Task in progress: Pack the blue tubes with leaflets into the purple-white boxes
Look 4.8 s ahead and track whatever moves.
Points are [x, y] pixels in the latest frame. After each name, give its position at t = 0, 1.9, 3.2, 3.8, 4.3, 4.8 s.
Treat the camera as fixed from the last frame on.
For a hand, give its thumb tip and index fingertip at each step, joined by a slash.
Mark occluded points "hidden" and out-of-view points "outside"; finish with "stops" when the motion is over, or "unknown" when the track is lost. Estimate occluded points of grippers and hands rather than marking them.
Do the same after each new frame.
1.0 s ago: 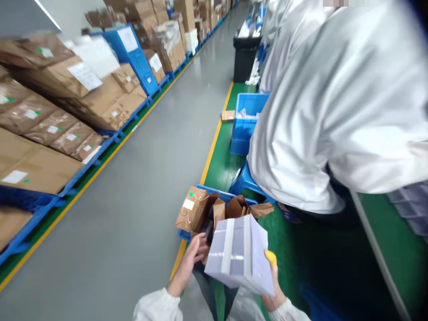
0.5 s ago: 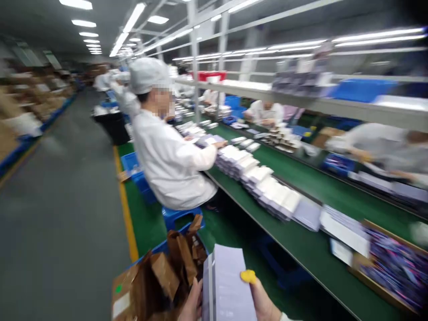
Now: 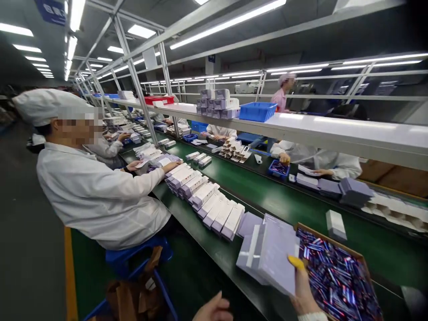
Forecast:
stack of purple booklets: [271, 253] [252, 215] [255, 204] stops
purple booklet: hidden hidden hidden [236, 216] [259, 236] [271, 220]
white leaflet with purple header: hidden hidden [279, 221] [279, 221] [281, 223] [276, 232]
left hand: [219, 287]/[228, 304] [235, 223]/[240, 231] [241, 218]/[248, 229] [238, 214]/[239, 211] [254, 221]/[258, 227] [269, 218]/[270, 223]
right hand: [286, 254]/[278, 242] [259, 213]/[262, 212] [256, 211]/[254, 207] [277, 241]/[280, 232] [290, 237]/[283, 233] [269, 251]/[263, 250]

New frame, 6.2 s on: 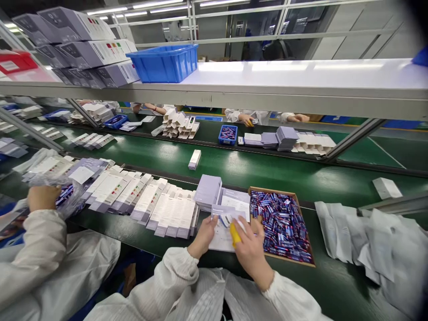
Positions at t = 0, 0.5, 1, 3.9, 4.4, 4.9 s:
purple booklet: [223, 211] [229, 212] [228, 210] [220, 254] [228, 246] [221, 248]
white leaflet with purple header: [224, 235] [230, 235] [235, 229] [232, 261] [241, 251] [220, 249]
small barcode card: [228, 220] [226, 220] [223, 217] [225, 231] hidden hidden
blue tubes: hidden hidden [283, 200] [226, 229] hidden hidden
item in white sleeve: hidden hidden hidden [234, 238] [227, 212] [219, 209]
left hand: [219, 213]/[224, 215] [226, 215]/[229, 216] [224, 212]/[228, 214] [236, 243]/[243, 243] [236, 230]/[236, 224] [217, 218]/[231, 233]
right hand: [239, 236]/[232, 236] [234, 233]/[233, 233] [278, 204]/[279, 202] unknown

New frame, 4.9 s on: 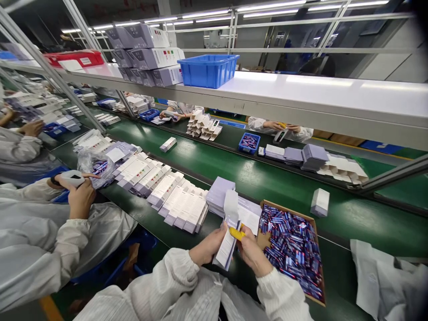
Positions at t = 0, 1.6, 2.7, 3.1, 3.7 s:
purple booklet: [226, 250] [255, 217] [228, 208] [232, 215] [233, 227]
item in white sleeve: [231, 212] [279, 207] [259, 190] [261, 201] [248, 215]
purple-white box: hidden [181, 209] [202, 226] [205, 231] [220, 238]
left hand: [227, 219]/[238, 239] [184, 203]/[181, 196] [207, 235]/[204, 215] [210, 242]/[208, 223] [219, 249]/[217, 235]
right hand: [230, 231]/[229, 223] [256, 219]/[264, 218] [239, 205]/[245, 206] [237, 213]/[242, 217] [238, 223]/[240, 216]

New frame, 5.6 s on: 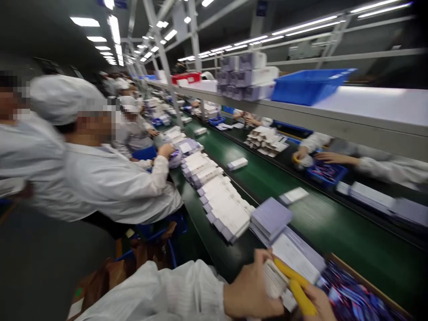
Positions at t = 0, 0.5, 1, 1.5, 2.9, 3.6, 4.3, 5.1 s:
purple-white box: [278, 284] [334, 281] [320, 250] [366, 229] [318, 195] stops
purple booklet: hidden hidden hidden [286, 208] [273, 240] [269, 237] [259, 221] [270, 237]
white leaflet with purple header: hidden hidden hidden [309, 249] [271, 256] [267, 259] [256, 241] [263, 262]
left hand: [291, 312]/[278, 255] [294, 305]/[299, 265] [301, 260]/[282, 229] [298, 221]/[283, 209] [263, 228]/[273, 238] [268, 240]/[269, 242] [255, 223]/[256, 224] [262, 233]/[263, 240]
right hand: [285, 284]/[278, 275] [298, 278]/[293, 267] [281, 285]/[284, 257] [365, 235]/[366, 238] [275, 279]/[261, 265] [278, 292]/[259, 270] [295, 299]/[297, 296] [304, 308]/[296, 294]

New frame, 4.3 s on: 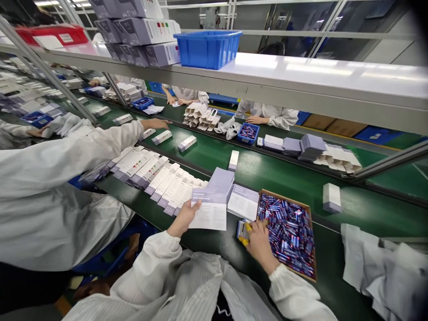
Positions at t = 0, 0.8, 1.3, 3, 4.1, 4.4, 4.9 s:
purple booklet: [207, 195] [218, 204] [231, 208] [237, 207] [249, 210] [247, 213] [228, 240]
white leaflet with purple header: [209, 213] [218, 227] [228, 229] [241, 244] [250, 235] [246, 237] [242, 252]
small barcode card: [243, 231] [245, 229] [227, 218] [233, 220] [241, 219] [237, 220] [234, 218]
blue tubes: hidden hidden hidden [232, 218] [244, 216] [241, 218] [233, 218]
item in white sleeve: hidden hidden hidden hidden [403, 228] [352, 228] [299, 221]
left hand: [203, 199]/[206, 198] [211, 205]/[214, 209] [226, 208]/[230, 212] [241, 225]/[242, 225] [248, 215]/[248, 219] [246, 217]/[245, 220] [243, 224]/[244, 229]
right hand: [246, 235]/[247, 232] [252, 236]/[246, 231] [228, 231]/[223, 233] [242, 234]/[239, 218] [361, 226]/[385, 231] [353, 215]/[357, 216] unknown

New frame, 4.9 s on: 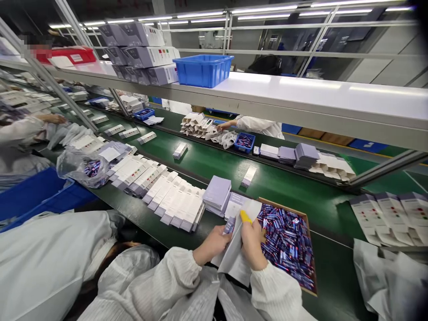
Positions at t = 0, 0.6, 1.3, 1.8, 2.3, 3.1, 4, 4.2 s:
purple booklet: [223, 250] [231, 239] [227, 241] [230, 238] [231, 236] [237, 228] [234, 206] [237, 206]
white leaflet with purple header: [237, 263] [237, 259] [230, 249] [227, 247] [233, 253] hidden hidden hidden
item in white sleeve: [292, 229] [239, 222] [230, 211] [231, 208] [228, 206] [259, 207] [265, 189] [271, 189]
purple-white box: hidden hidden hidden hidden hidden [192, 208] [208, 223] [209, 225]
left hand: [238, 233]/[239, 238] [247, 259]/[248, 231] [234, 223]/[238, 229] [234, 242]/[236, 224] [238, 244]/[235, 229] [198, 213]/[190, 205] [210, 230]/[208, 213] [212, 236]/[210, 216]

